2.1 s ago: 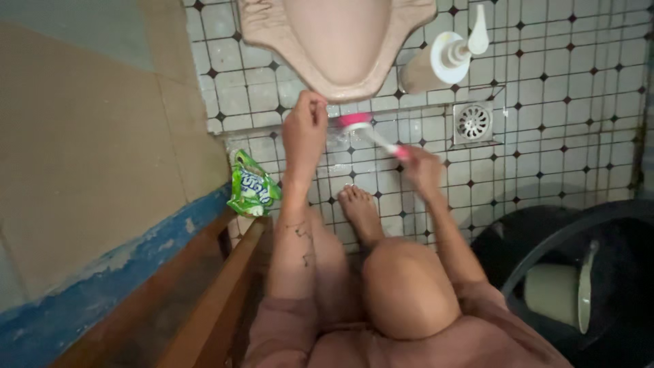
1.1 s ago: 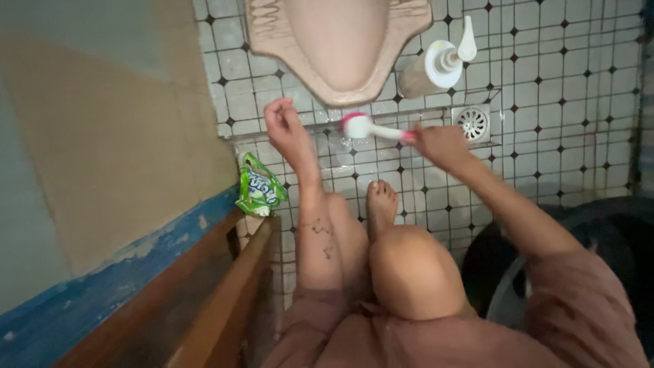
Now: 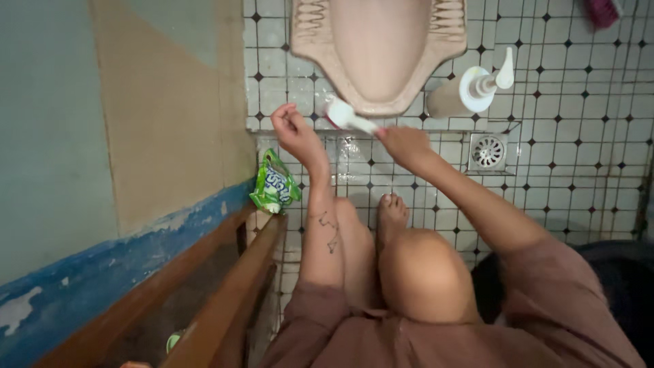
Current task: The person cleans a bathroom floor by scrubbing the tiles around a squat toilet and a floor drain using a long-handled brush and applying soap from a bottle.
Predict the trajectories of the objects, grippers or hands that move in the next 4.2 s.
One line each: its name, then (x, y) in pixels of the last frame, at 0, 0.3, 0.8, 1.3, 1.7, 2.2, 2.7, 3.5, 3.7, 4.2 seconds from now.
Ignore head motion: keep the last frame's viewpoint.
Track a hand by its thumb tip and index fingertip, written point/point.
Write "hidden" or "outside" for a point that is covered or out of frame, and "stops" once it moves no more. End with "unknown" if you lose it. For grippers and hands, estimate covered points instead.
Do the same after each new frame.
pink and white scrub brush: (366, 127) (333, 97) (348, 109) (368, 138) (391, 148) (418, 155) (413, 154) (321, 123) (303, 97) (313, 100)
left hand: (291, 112)/(292, 107) (299, 115)/(299, 110) (330, 99)/(328, 95) (289, 118)/(288, 114) (275, 131)/(275, 127) (320, 117)/(320, 111) (406, 88)/(406, 86) (261, 100)/(257, 98) (283, 101)/(275, 95) (287, 118)/(286, 114)
right hand: (376, 131)/(384, 138) (342, 102)/(352, 112) (357, 120)/(368, 125) (378, 149)/(393, 149) (402, 161)/(409, 155) (423, 166)/(429, 164) (421, 169)/(430, 165) (318, 140)/(319, 140) (300, 110)/(298, 112) (312, 109)/(310, 113)

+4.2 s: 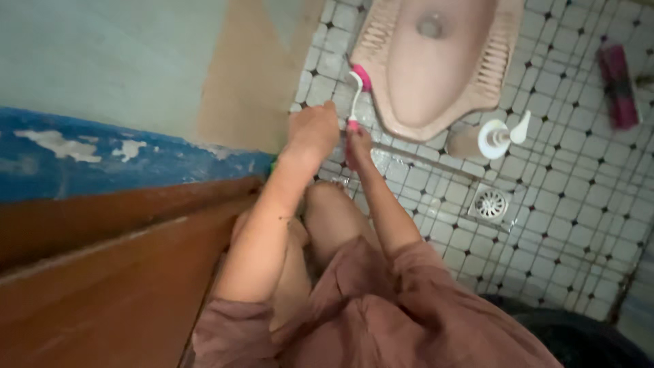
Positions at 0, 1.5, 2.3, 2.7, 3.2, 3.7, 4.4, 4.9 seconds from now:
pink and white scrub brush: (354, 114) (445, 188) (464, 196) (465, 199) (466, 203) (467, 206) (473, 214) (439, 197)
left hand: (327, 118)/(327, 115) (372, 151)/(374, 140) (391, 169)/(384, 153) (403, 151)/(402, 146) (384, 153)/(384, 147) (402, 162)/(401, 153) (412, 167)/(407, 151) (429, 179)/(424, 163)
right hand: (350, 122)/(347, 126) (452, 204)/(448, 206) (473, 203)/(469, 203) (382, 179)/(384, 181) (480, 213)/(478, 216) (470, 217)/(475, 219) (479, 226)/(478, 230) (438, 190)/(427, 188)

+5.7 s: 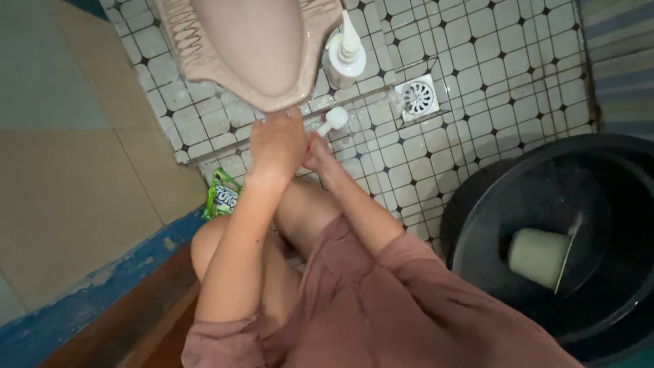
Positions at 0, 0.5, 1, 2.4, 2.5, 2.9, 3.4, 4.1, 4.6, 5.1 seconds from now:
pink and white scrub brush: (322, 131) (329, 136) (330, 143) (356, 143) (365, 135) (363, 131) (374, 125) (349, 136) (352, 132) (365, 132)
left hand: (305, 136)/(293, 123) (308, 132)/(296, 125) (310, 130)/(304, 120) (303, 146)/(289, 132) (302, 147)/(289, 133) (300, 150)/(284, 137) (293, 149)/(284, 138) (295, 152)/(279, 140) (291, 154)/(275, 139) (288, 159)/(274, 147)
right hand: (313, 128)/(306, 133) (322, 127)/(315, 131) (330, 137)/(324, 147) (359, 149)/(349, 160) (368, 140)/(356, 150) (364, 133)/(354, 149) (377, 125)/(365, 134) (351, 138)/(337, 149) (353, 135)/(341, 146) (368, 131)/(355, 142)

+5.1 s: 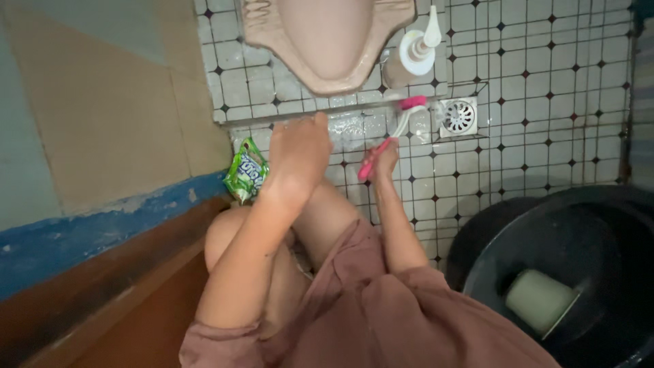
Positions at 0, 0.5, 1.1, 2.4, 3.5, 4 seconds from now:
pink and white scrub brush: (393, 137) (369, 135) (397, 130) (356, 134) (354, 130) (339, 136)
left hand: (330, 143)/(318, 129) (328, 142)/(317, 129) (318, 144)/(308, 131) (304, 157)/(288, 137) (236, 117)/(231, 115) (240, 120)/(237, 119)
right hand: (397, 137)/(382, 145) (372, 136)/(358, 142) (394, 128)/(386, 138) (351, 129)/(338, 134) (338, 133)/(325, 138) (333, 141)/(322, 145)

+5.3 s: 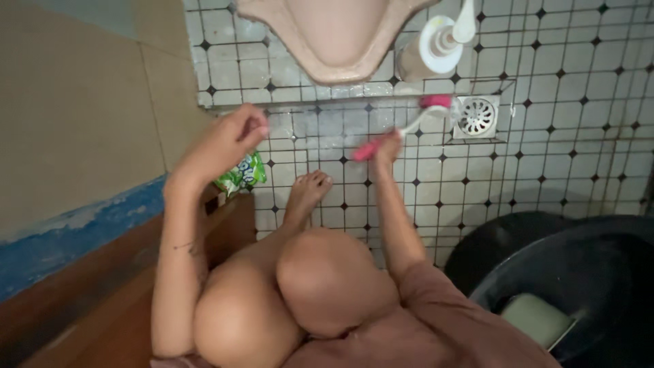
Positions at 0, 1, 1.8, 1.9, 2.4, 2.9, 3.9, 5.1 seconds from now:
pink and white scrub brush: (403, 131) (424, 173) (361, 174) (400, 170) (419, 153) (447, 100) (419, 62) (407, 69)
white pump soap bottle: (433, 49) (433, 49) (433, 49) (433, 49) (433, 49) (433, 49) (307, 56) (198, 63)
left hand: (266, 130)/(260, 128) (318, 112)/(310, 105) (349, 114)/(341, 104) (347, 117)/(342, 106) (364, 99)/(356, 89) (410, 65)/(396, 41) outside (313, 46)/outside
right hand: (395, 130)/(384, 135) (418, 191)/(419, 194) (376, 190)/(380, 191) (403, 187)/(404, 189) (409, 160)/(412, 162) (441, 114)/(446, 116) (417, 74)/(418, 78) (403, 78)/(397, 85)

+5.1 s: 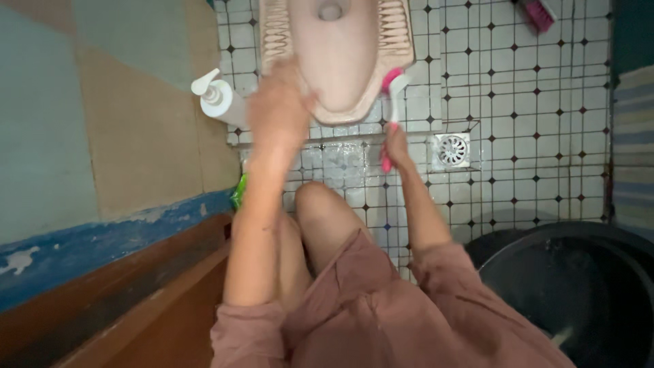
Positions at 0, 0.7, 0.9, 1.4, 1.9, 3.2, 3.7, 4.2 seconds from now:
pink and white scrub brush: (393, 118) (379, 158) (398, 118) (394, 130) (396, 137) (405, 118) (405, 120) (447, 98)
left hand: (317, 92)/(295, 53) (361, 126)/(355, 117) (372, 131)/(365, 118) (376, 129)/(371, 124) (376, 128)/(373, 122) (381, 139)/(373, 123) (384, 143)/(374, 128) (380, 138)/(377, 128)
right hand: (390, 125)/(386, 131) (376, 161)/(377, 166) (393, 122)/(388, 136) (386, 130)/(383, 136) (398, 149)/(402, 153) (406, 133)/(412, 132) (409, 131)/(417, 132) (437, 115)/(442, 114)

